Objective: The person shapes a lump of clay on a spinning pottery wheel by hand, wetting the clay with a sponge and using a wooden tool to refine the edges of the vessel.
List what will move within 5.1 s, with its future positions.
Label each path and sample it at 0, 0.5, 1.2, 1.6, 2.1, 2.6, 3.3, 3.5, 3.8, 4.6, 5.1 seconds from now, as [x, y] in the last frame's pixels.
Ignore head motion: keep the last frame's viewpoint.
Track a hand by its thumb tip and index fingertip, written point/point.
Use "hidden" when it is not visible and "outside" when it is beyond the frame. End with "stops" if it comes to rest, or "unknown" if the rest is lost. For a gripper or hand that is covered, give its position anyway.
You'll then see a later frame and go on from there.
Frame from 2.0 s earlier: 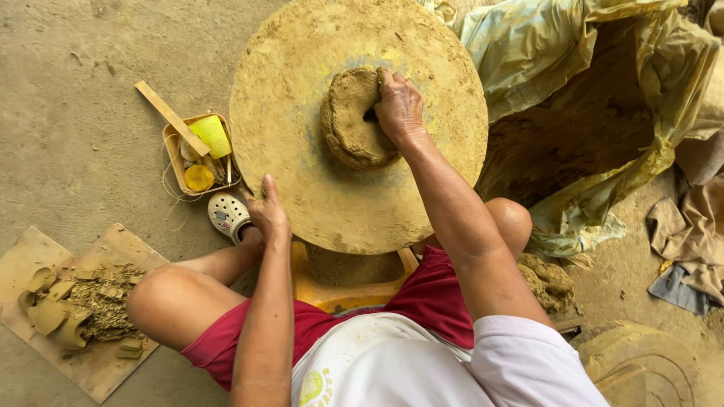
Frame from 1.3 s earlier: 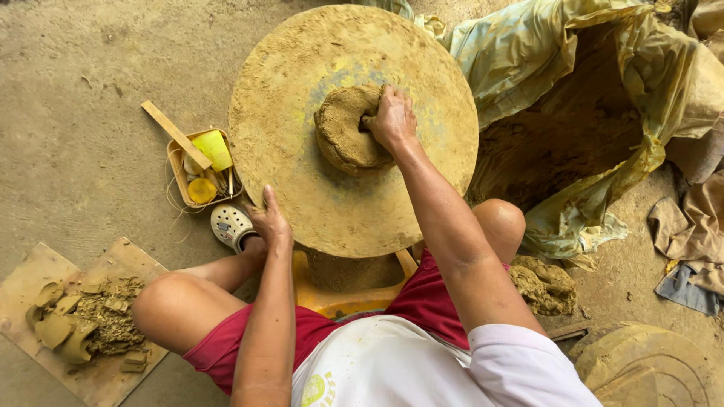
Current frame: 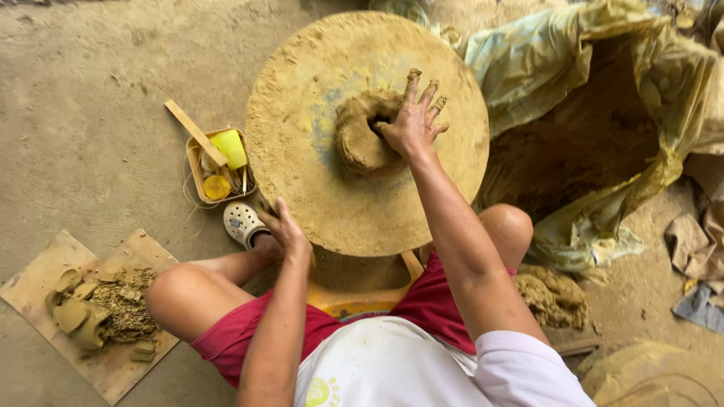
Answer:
round pottery wheel: [366, 133] [365, 137] [365, 137] [369, 137] [370, 134] [365, 132] [363, 139] [366, 144] [372, 143] stops
left hand: [280, 202]/[256, 213] [317, 234]/[311, 243] [320, 236]/[303, 252] [285, 212]/[288, 217] [357, 241]/[338, 255] [348, 229]/[307, 249] [337, 228]/[295, 247] [368, 252]/[328, 267] [348, 252]/[340, 253] [347, 250]/[343, 249] [353, 252]/[351, 248]
right hand: [375, 128]/[420, 75] [400, 112]/[398, 103] [396, 112]/[399, 93] [385, 128]/[423, 79] [398, 120]/[392, 68] [387, 116]/[397, 93] [389, 123]/[397, 89] [392, 115]/[389, 102] [386, 134]/[405, 73] [390, 149]/[389, 91] [405, 134]/[388, 79]

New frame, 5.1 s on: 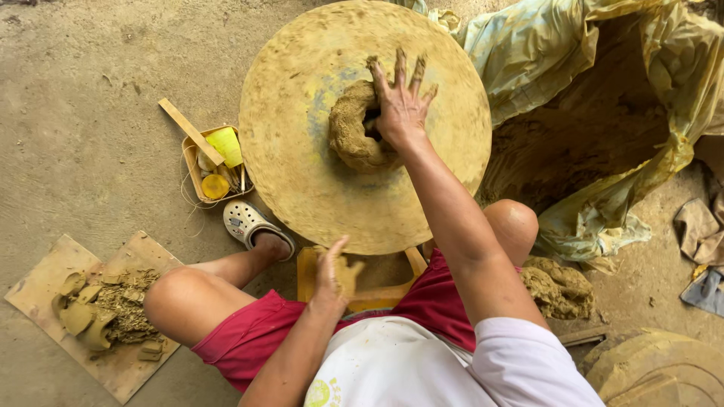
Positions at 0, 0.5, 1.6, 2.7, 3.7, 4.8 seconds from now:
round pottery wheel: [364, 127] [362, 127] [356, 118] stops
ring-shaped clay vessel: [369, 125] [366, 124] [368, 106] stops
left hand: [344, 240]/[344, 236] [365, 247]/[363, 246] [326, 221]/[331, 228] [307, 168]/[304, 168] [280, 190]/[265, 203] [377, 239]/[376, 244]
right hand: [397, 117]/[377, 58] [402, 99]/[380, 45] [412, 140]/[410, 127] [410, 147]/[402, 132] [404, 145]/[400, 126] [401, 154]/[400, 130]

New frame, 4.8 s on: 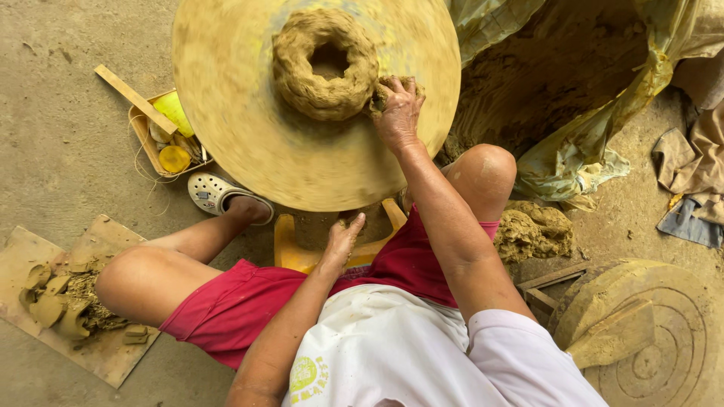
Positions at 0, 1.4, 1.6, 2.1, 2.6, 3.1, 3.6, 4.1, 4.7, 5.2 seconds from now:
round pottery wheel: [317, 72] [310, 72] [305, 69] [333, 123] [300, 84] [353, 101] [293, 108] [320, 251] [305, 231] [297, 214]
ring-shaped clay vessel: [326, 64] [346, 119] [346, 119] [346, 119] [346, 119] [346, 119] [346, 119] hidden hidden hidden
left hand: [363, 215]/[363, 218] [334, 244]/[335, 242] [332, 244]/[331, 240] [338, 250]/[335, 238] [338, 253]/[331, 249] [350, 260]/[338, 248] [330, 255]/[313, 245] [357, 286]/[361, 272] [320, 283]/[321, 268] [299, 269]/[300, 255]
right hand: [378, 115]/[374, 87] [640, 188]/[715, 174] [567, 216]/[622, 198] outside [560, 294]/[574, 292] [493, 189]/[510, 176] outside outside outside outside

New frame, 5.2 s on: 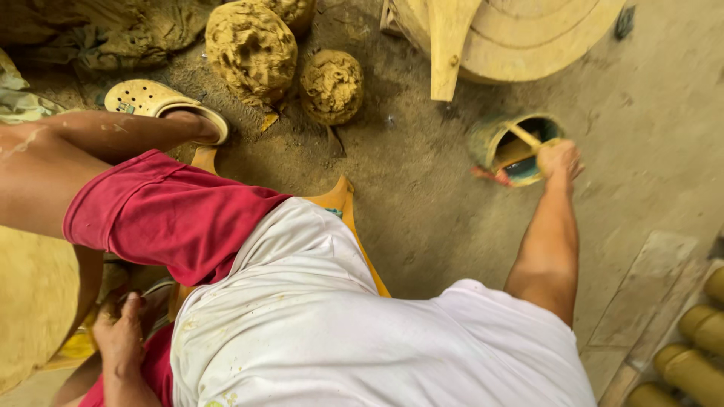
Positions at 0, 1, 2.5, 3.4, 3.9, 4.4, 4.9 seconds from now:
round pottery wheel: [32, 294] outside outside outside outside outside outside
small green water bucket: [518, 149] [318, 177] hidden hidden hidden hidden hidden
left hand: [134, 294]/[127, 285] [125, 306]/[117, 297] [97, 264]/[125, 252] [45, 232]/[69, 224] [53, 285]/[102, 293] [9, 303]/[59, 307] [14, 309]/[75, 312]
right hand: [542, 146]/[548, 143] [372, 144]/[372, 131] outside outside outside outside outside

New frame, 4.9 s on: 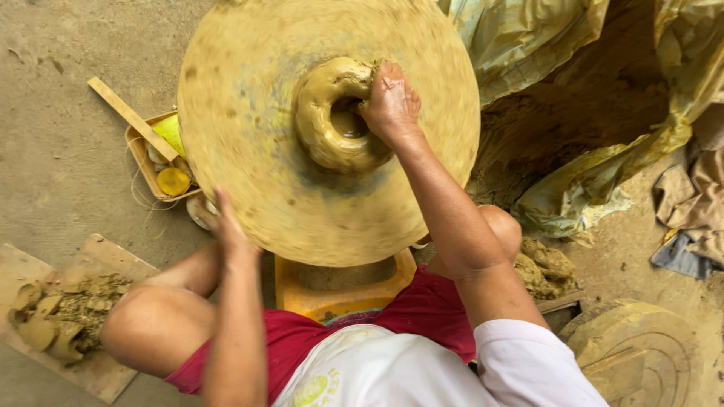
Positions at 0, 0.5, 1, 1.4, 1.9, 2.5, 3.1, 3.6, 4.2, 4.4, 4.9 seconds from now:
left hand: [220, 194]/[199, 210] [209, 142]/[158, 147] [392, 286]/[381, 264] [279, 172]/[270, 162] [367, 260]/[364, 273] [391, 288]/[386, 272] [214, 154]/[160, 162] [385, 288]/[377, 276] [381, 299]/[378, 274] [381, 301]/[377, 276] [370, 306]/[373, 278]
right hand: [364, 103]/[380, 73] [359, 111]/[381, 77] [360, 109]/[379, 76] [364, 103]/[380, 67] [361, 106]/[379, 66] [360, 113]/[384, 82] [368, 109]/[385, 74] [371, 105]/[380, 79] [343, 122]/[381, 82] stops

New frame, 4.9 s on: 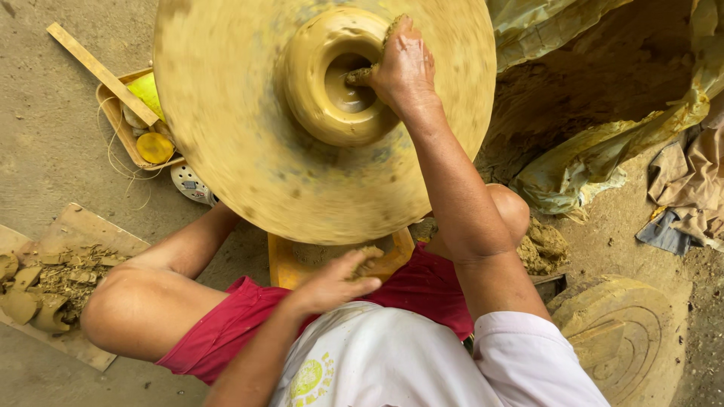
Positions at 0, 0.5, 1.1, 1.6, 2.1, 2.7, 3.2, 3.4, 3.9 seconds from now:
round pottery wheel: [325, 85] [328, 74] [328, 73] [329, 78] [331, 75] [324, 72] [322, 73] [325, 72] [328, 70]
left hand: [378, 283]/[380, 253] [220, 166]/[202, 175] [265, 207]/[262, 207] [201, 183]/[200, 177] [354, 228]/[349, 240] [366, 245]/[364, 238] [362, 244]/[358, 251] [361, 245]/[358, 244] [360, 245]/[358, 240]
right hand: [349, 77]/[397, 34] [352, 68]/[396, 32] [351, 68]/[400, 30] [349, 70]/[398, 31] [352, 66]/[398, 33] [348, 69]/[399, 31] [350, 66]/[400, 29] [349, 65]/[403, 30] [352, 60]/[403, 30]

